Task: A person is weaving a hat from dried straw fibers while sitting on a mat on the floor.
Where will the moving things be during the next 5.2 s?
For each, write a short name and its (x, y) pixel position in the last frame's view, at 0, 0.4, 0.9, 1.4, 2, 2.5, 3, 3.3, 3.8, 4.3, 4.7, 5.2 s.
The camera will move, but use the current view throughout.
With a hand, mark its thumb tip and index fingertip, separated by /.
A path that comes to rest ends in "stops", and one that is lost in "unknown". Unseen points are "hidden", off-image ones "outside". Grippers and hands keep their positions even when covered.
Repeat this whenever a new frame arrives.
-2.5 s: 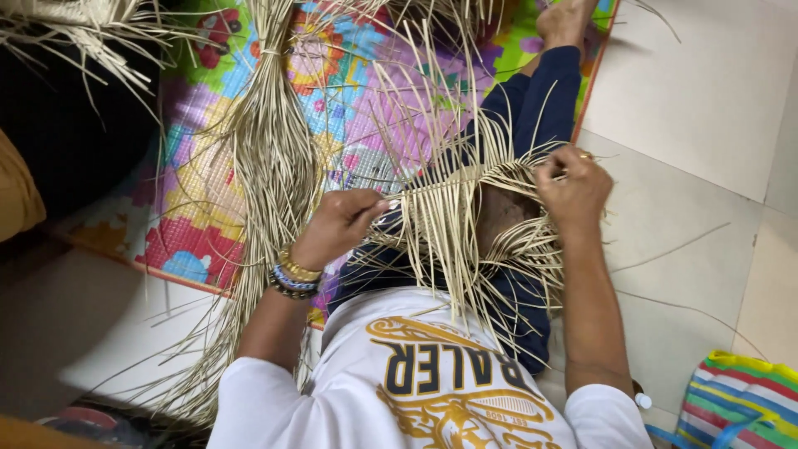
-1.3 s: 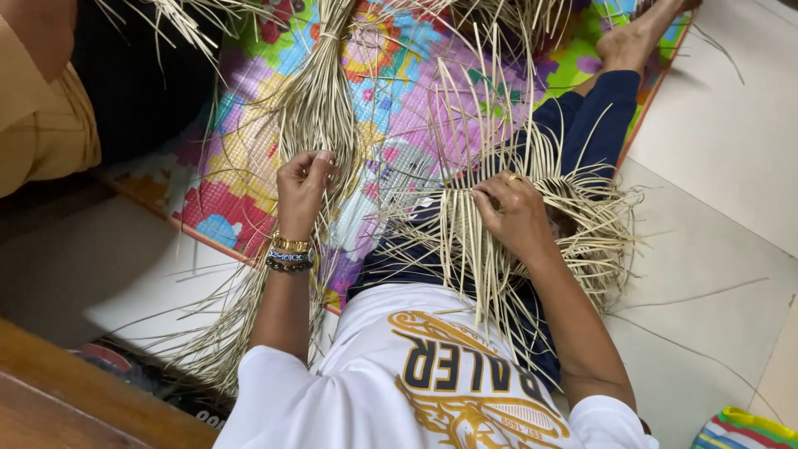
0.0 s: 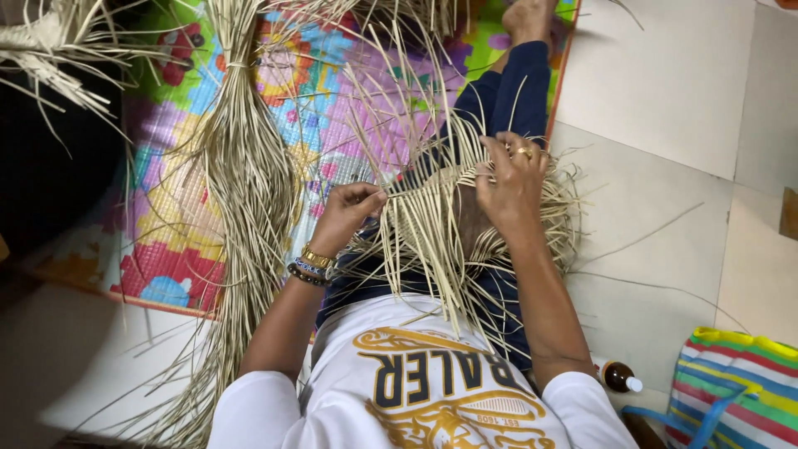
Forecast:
left hand: (383, 199)/(386, 198) (382, 196)/(383, 196) (384, 197)/(384, 201) (384, 203)/(389, 204) (386, 202)/(393, 203) (389, 200)/(393, 209) (389, 200)/(394, 209) (398, 197)/(402, 200) (398, 197)/(405, 201) (399, 196)/(402, 199) (404, 195)/(406, 197) (414, 200)/(413, 194)
right hand: (480, 168)/(481, 143) (431, 193)/(456, 146) (420, 216)/(404, 169) (390, 191)/(398, 195) (390, 196)/(392, 188) (404, 205)/(398, 198) (408, 213)/(401, 207) (407, 184)/(404, 181) (416, 189)/(407, 185) (424, 206)/(412, 197) (416, 190)/(413, 188) (415, 182)/(416, 173)

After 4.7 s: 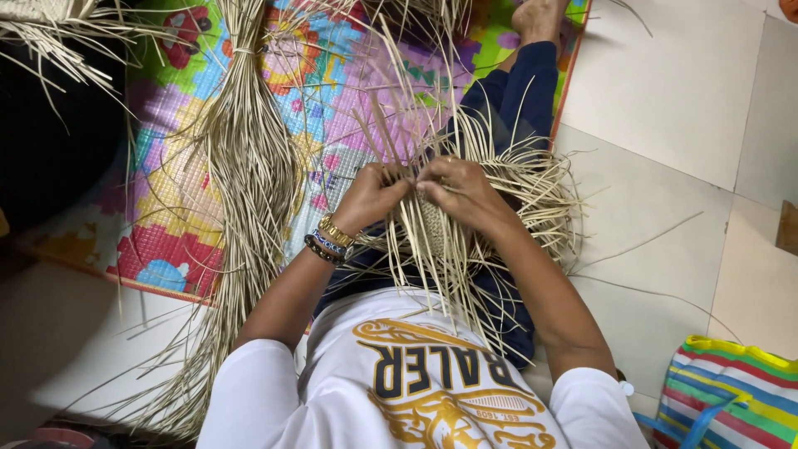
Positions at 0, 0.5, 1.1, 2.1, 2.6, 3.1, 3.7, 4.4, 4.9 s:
left hand: (410, 187)/(411, 190) (420, 193)/(418, 187) (408, 188)/(407, 188) (421, 190)/(417, 187) (425, 184)/(420, 190) (432, 168)/(417, 187) (427, 181)/(416, 188) (429, 179)/(413, 194) (432, 195)/(426, 192)
right hand: (423, 183)/(419, 181) (421, 175)/(423, 167) (428, 200)/(421, 193) (435, 187)/(431, 185) (444, 181)/(452, 181) (426, 206)/(438, 214) (457, 248)/(452, 236) (478, 319)/(472, 318) (473, 313)/(473, 315)

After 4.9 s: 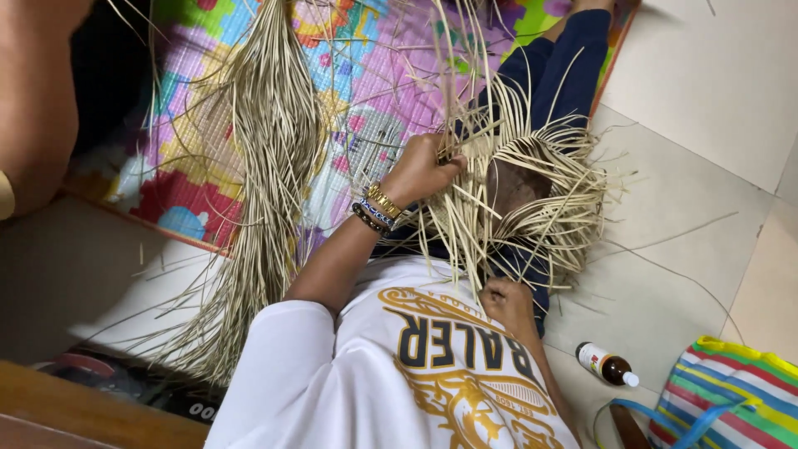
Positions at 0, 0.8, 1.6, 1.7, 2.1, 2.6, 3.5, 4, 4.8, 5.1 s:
left hand: (460, 171)/(454, 167) (436, 181)/(427, 186) (466, 175)/(458, 167) (463, 175)/(456, 169) (418, 179)/(405, 187) (358, 192)/(359, 199) (410, 191)/(415, 196) (415, 202)/(424, 197) (426, 203)/(427, 205) (423, 190)/(429, 204)
right hand: (486, 296)/(486, 298) (551, 182)/(555, 180) (754, 317)/(725, 278) (605, 241)/(588, 204) (437, 202)/(433, 191) (455, 184)/(455, 181) (443, 189)/(444, 177) (429, 194)/(423, 192) (435, 195)/(425, 185) (440, 204)/(434, 194)

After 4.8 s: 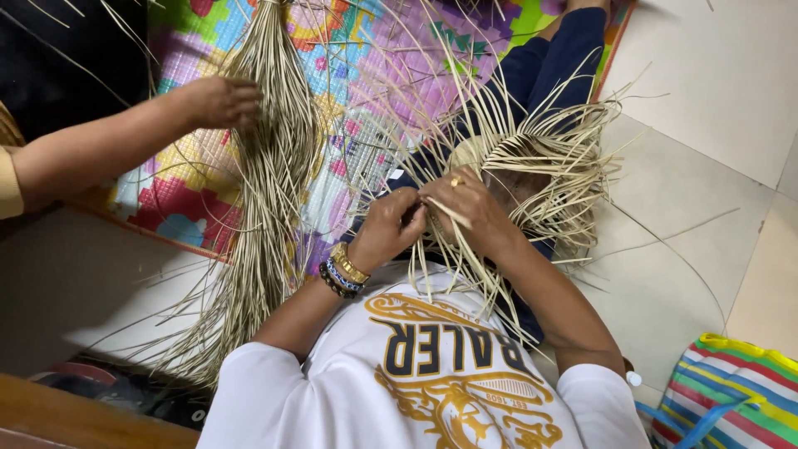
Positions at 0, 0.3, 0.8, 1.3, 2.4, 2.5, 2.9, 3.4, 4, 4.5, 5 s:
left hand: (424, 208)/(424, 210) (420, 195)/(426, 209) (420, 201)/(426, 198) (420, 196)/(423, 201) (429, 191)/(422, 200) (432, 190)/(424, 201) (434, 181)/(428, 197) (426, 175)/(421, 197) (425, 175)/(419, 191) (437, 181)/(432, 176) (431, 179)/(418, 172)
right hand: (432, 200)/(423, 190) (437, 208)/(431, 198) (435, 191)/(424, 184) (442, 211)/(427, 200) (438, 189)/(453, 183) (437, 198)/(453, 199) (448, 228)/(443, 215) (491, 285)/(486, 278) (507, 293)/(510, 294) (639, 295)/(636, 281) (712, 245)/(711, 225)

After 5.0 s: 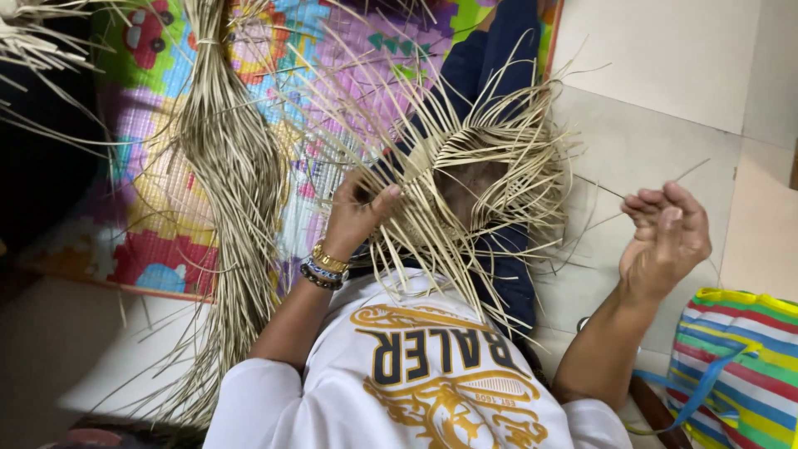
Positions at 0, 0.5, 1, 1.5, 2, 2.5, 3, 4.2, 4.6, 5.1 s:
left hand: (390, 189)/(377, 185) (385, 184)/(385, 206) (390, 194)/(383, 213) (387, 194)/(379, 212) (390, 190)/(388, 206) (397, 204)/(393, 208) (388, 194)/(403, 200) (379, 205)/(372, 217) (376, 204)/(373, 214) (363, 208)/(355, 209)
right hand: (670, 205)/(667, 186) (401, 204)/(392, 193) (425, 181)/(424, 178) (535, 136)/(535, 136) (417, 219)/(417, 216) (458, 173)/(453, 170) (445, 174)/(443, 171) (440, 167)/(442, 166) (436, 171)/(430, 164) (426, 180)/(435, 158)

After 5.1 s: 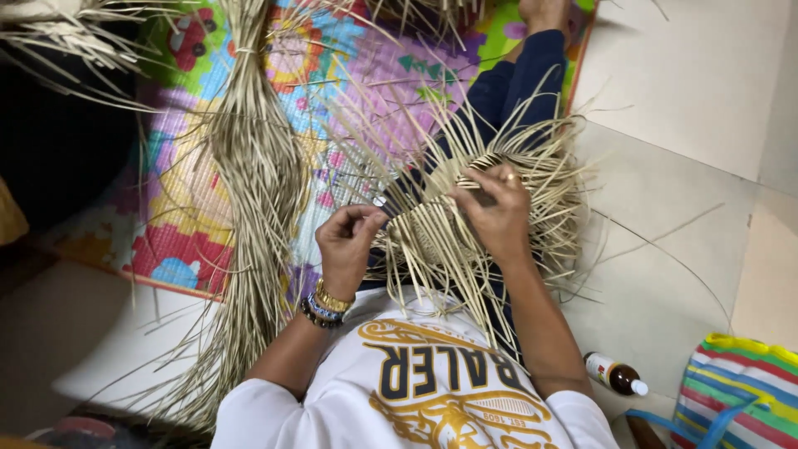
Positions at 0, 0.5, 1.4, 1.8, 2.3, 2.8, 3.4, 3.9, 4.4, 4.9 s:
left hand: (387, 216)/(378, 216) (385, 225)/(387, 224) (375, 220)/(366, 227) (396, 225)/(387, 233) (396, 223)/(385, 231) (399, 226)/(389, 236) (388, 228)/(387, 239) (378, 221)/(381, 225) (382, 222)/(382, 226) (378, 228)/(380, 234)
right hand: (449, 194)/(461, 174) (430, 233)/(428, 227) (462, 185)/(457, 179) (456, 186)/(448, 175) (455, 196)/(460, 191) (450, 216)/(447, 212) (361, 294)/(339, 283) (456, 235)/(452, 172) (398, 200)/(400, 198) (395, 225)/(395, 218)

